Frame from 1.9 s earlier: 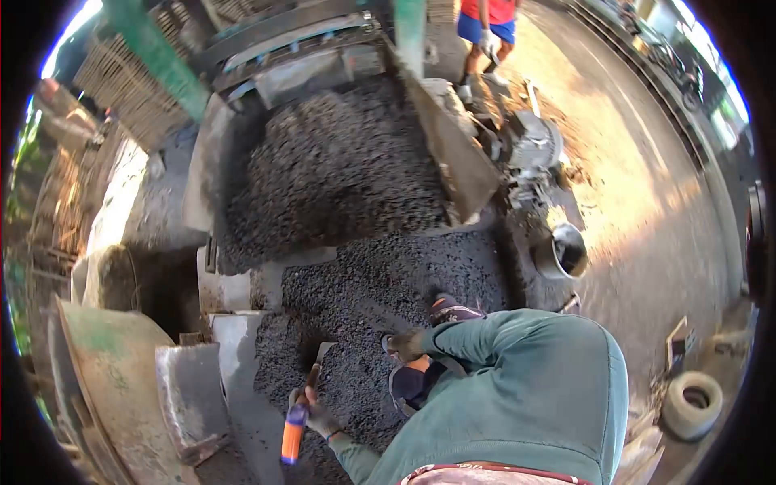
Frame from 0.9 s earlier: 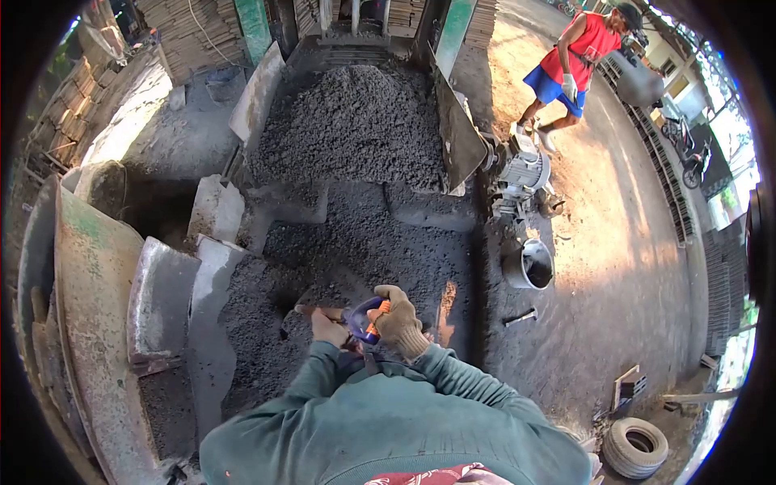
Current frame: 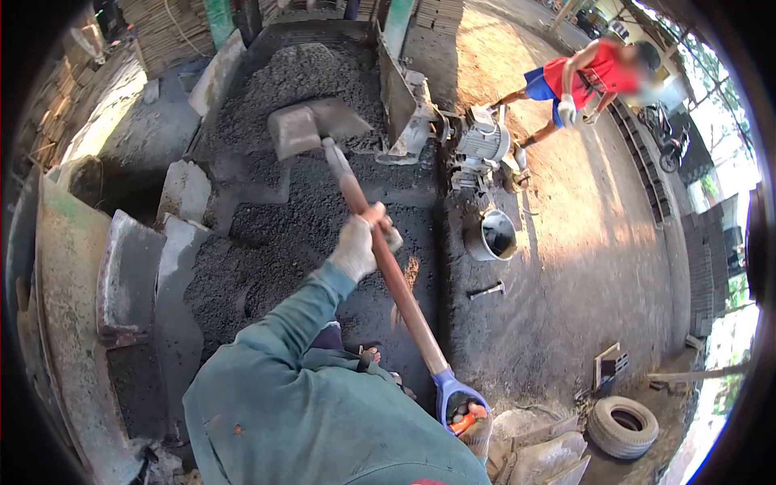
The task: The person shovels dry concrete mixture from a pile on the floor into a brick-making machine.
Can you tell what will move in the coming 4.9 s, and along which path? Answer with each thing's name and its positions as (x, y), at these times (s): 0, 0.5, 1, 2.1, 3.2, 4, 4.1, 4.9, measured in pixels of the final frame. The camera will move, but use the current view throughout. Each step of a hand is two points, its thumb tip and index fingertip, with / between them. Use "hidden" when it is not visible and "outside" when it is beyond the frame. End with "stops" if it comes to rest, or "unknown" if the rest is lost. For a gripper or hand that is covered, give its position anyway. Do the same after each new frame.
shovel with wooden shaft and blue-orange grip: (376, 242) (345, 166) (347, 165) (374, 256) (366, 242) (336, 116) (354, 134) (294, 81)
left hand: (380, 207)/(381, 222) (350, 136)/(347, 141) (350, 130)/(345, 136) (386, 245)/(382, 248) (352, 223)/(380, 248) (338, 72)/(343, 89) (346, 79)/(352, 97) (266, 103)/(336, 97)
right hand: (473, 405)/(466, 407) (446, 355)/(437, 353) (463, 337)/(458, 336) (442, 438)/(441, 434) (444, 438)/(442, 433) (400, 281)/(396, 275) (478, 355)/(467, 328) unknown

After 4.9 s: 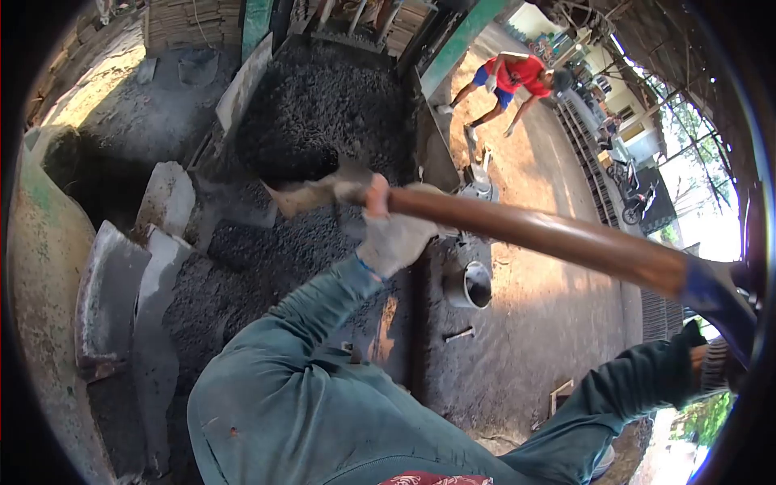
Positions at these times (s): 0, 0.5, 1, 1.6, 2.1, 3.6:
shovel with wooden shaft and blue-orange grip: (485, 218) (394, 161) (335, 339) outside outside (342, 479)
left hand: (374, 177)/(447, 195) (374, 113)/(375, 121) (335, 330)/(338, 334) (201, 455)/(205, 454) outside outside

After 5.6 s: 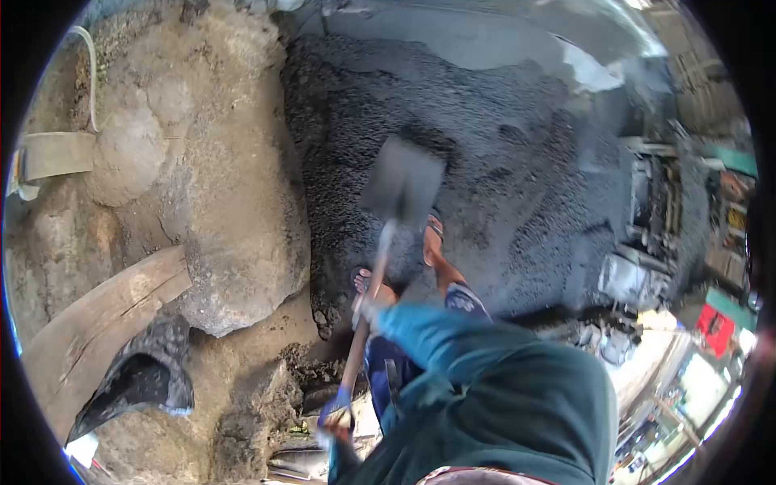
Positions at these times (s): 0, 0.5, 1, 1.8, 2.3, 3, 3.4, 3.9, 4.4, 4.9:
shovel with wooden shaft and blue-orange grip: (377, 279) (371, 247) (535, 222) (383, 307) (357, 289) (502, 273) (721, 266) (727, 297) (685, 354) (606, 352)
left hand: (307, 406)/(323, 404) (314, 347)/(327, 350) (375, 294)/(390, 308) (329, 421)/(344, 416) (338, 381)/(348, 380) (363, 364)/(379, 374) (696, 285)/(678, 286) (673, 344)/(686, 339) outside (595, 456)/(619, 432)
right hand: (359, 293)/(357, 297) (363, 234)/(366, 235) (524, 214)/(524, 216) (368, 316)/(371, 317) (349, 278)/(351, 278) (487, 276)/(490, 277) (722, 235)/(718, 233) (726, 272)/(725, 259) (682, 328)/(679, 311) (589, 289)/(579, 287)

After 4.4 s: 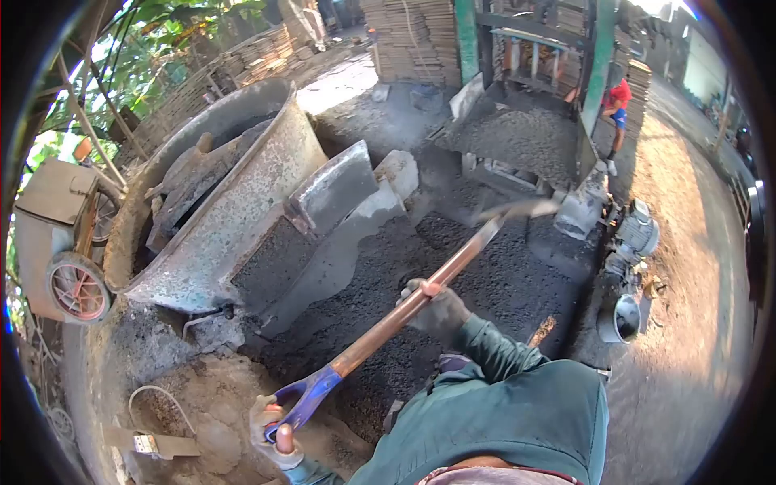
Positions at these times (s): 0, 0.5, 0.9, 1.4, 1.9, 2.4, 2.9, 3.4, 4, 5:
shovel with wooden shaft and blue-orange grip: (418, 299) (442, 345) (483, 293) (491, 266) (439, 291) (433, 301) (452, 309) (491, 316) (509, 318) (496, 282)
left hand: (293, 426)/(281, 415) (442, 401)/(433, 377) (484, 291)/(479, 292) (494, 257)/(497, 263) (439, 280)/(446, 286) (449, 285)/(457, 292) (466, 289)/(474, 297) (490, 300)/(499, 307) (501, 302)/(509, 306) (494, 287)/(495, 290)
right hand: (428, 284)/(417, 285) (442, 323)/(434, 331) (497, 286)/(486, 291) (503, 273)/(499, 249) (450, 286)/(451, 277) (442, 303)/(441, 296) (469, 309)/(468, 302) (514, 323)/(515, 316) (532, 322)/(532, 322) (522, 270)/(522, 261)

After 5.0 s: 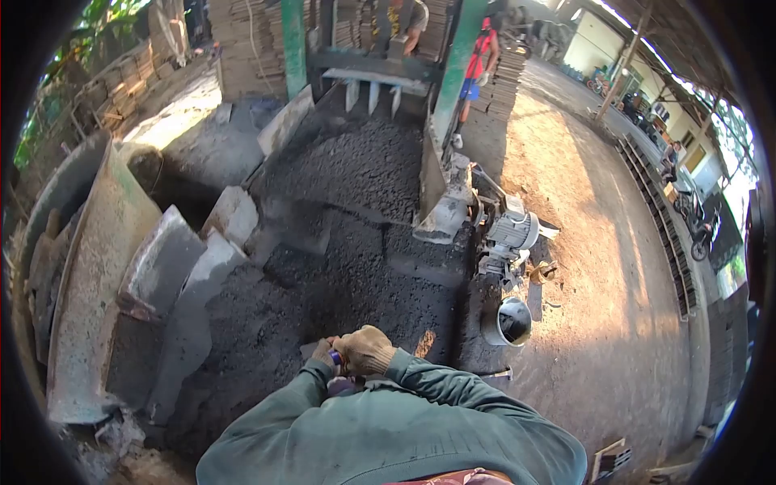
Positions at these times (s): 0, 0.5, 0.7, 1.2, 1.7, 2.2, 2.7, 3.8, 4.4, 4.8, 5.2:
shovel with wooden shaft and blue-orange grip: (332, 356) (345, 348) (368, 354) (434, 382) (390, 337) (394, 401) (417, 318) (348, 369) (349, 309) (378, 306) (387, 306)
left hand: (340, 348)/(343, 348) (339, 340)/(342, 345) (359, 344)/(362, 351) (451, 390)/(450, 395) (391, 338)/(392, 340) (387, 389)/(390, 395) (433, 309)/(430, 316) (320, 361)/(328, 364) (283, 338)/(287, 343) (256, 353)/(266, 357) (272, 325)/(274, 329)
right hand: (346, 362)/(345, 350) (383, 364)/(385, 350) (450, 374)/(455, 370) (491, 439)/(494, 436) (440, 376)/(444, 375) (516, 440)/(517, 442) (511, 402)/(509, 401) (458, 341)/(462, 334) (380, 315)/(393, 301) (404, 309)/(416, 305) (417, 305)/(427, 302)

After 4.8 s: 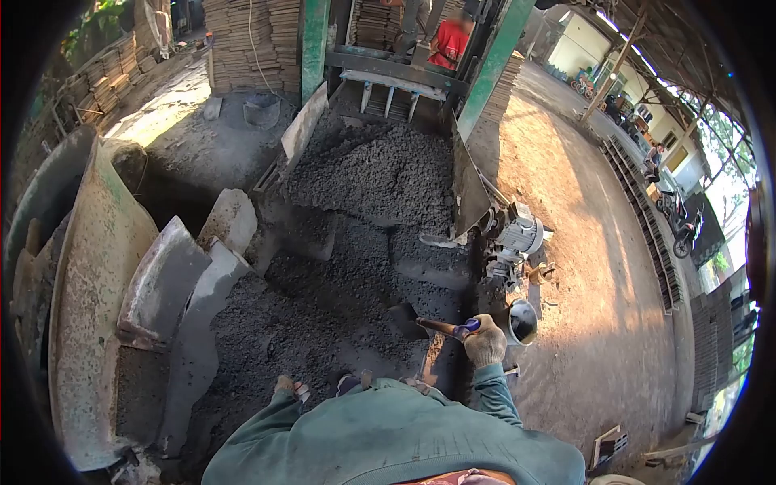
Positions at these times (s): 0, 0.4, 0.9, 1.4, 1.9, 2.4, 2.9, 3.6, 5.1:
shovel with wooden shaft and blue-orange grip: (439, 326) (447, 325) (456, 321) (461, 318) (448, 336) (434, 367) (412, 410) (401, 397) (447, 347)
left hand: (283, 376)/(293, 379) (299, 346)/(304, 350) (323, 395)/(320, 391) (329, 366)/(323, 368) (336, 374)/(331, 375) (391, 351)/(395, 361) (354, 378)/(352, 380) (398, 376)/(395, 376) (453, 306)/(446, 315)
right hand: (466, 327)/(476, 322) (476, 323)/(486, 318) (484, 320)/(494, 316) (489, 315)/(499, 312) (470, 350)/(481, 348) (468, 399)/(482, 385) (553, 419)/(542, 414) (495, 461)/(497, 454) (502, 474)/(498, 474)

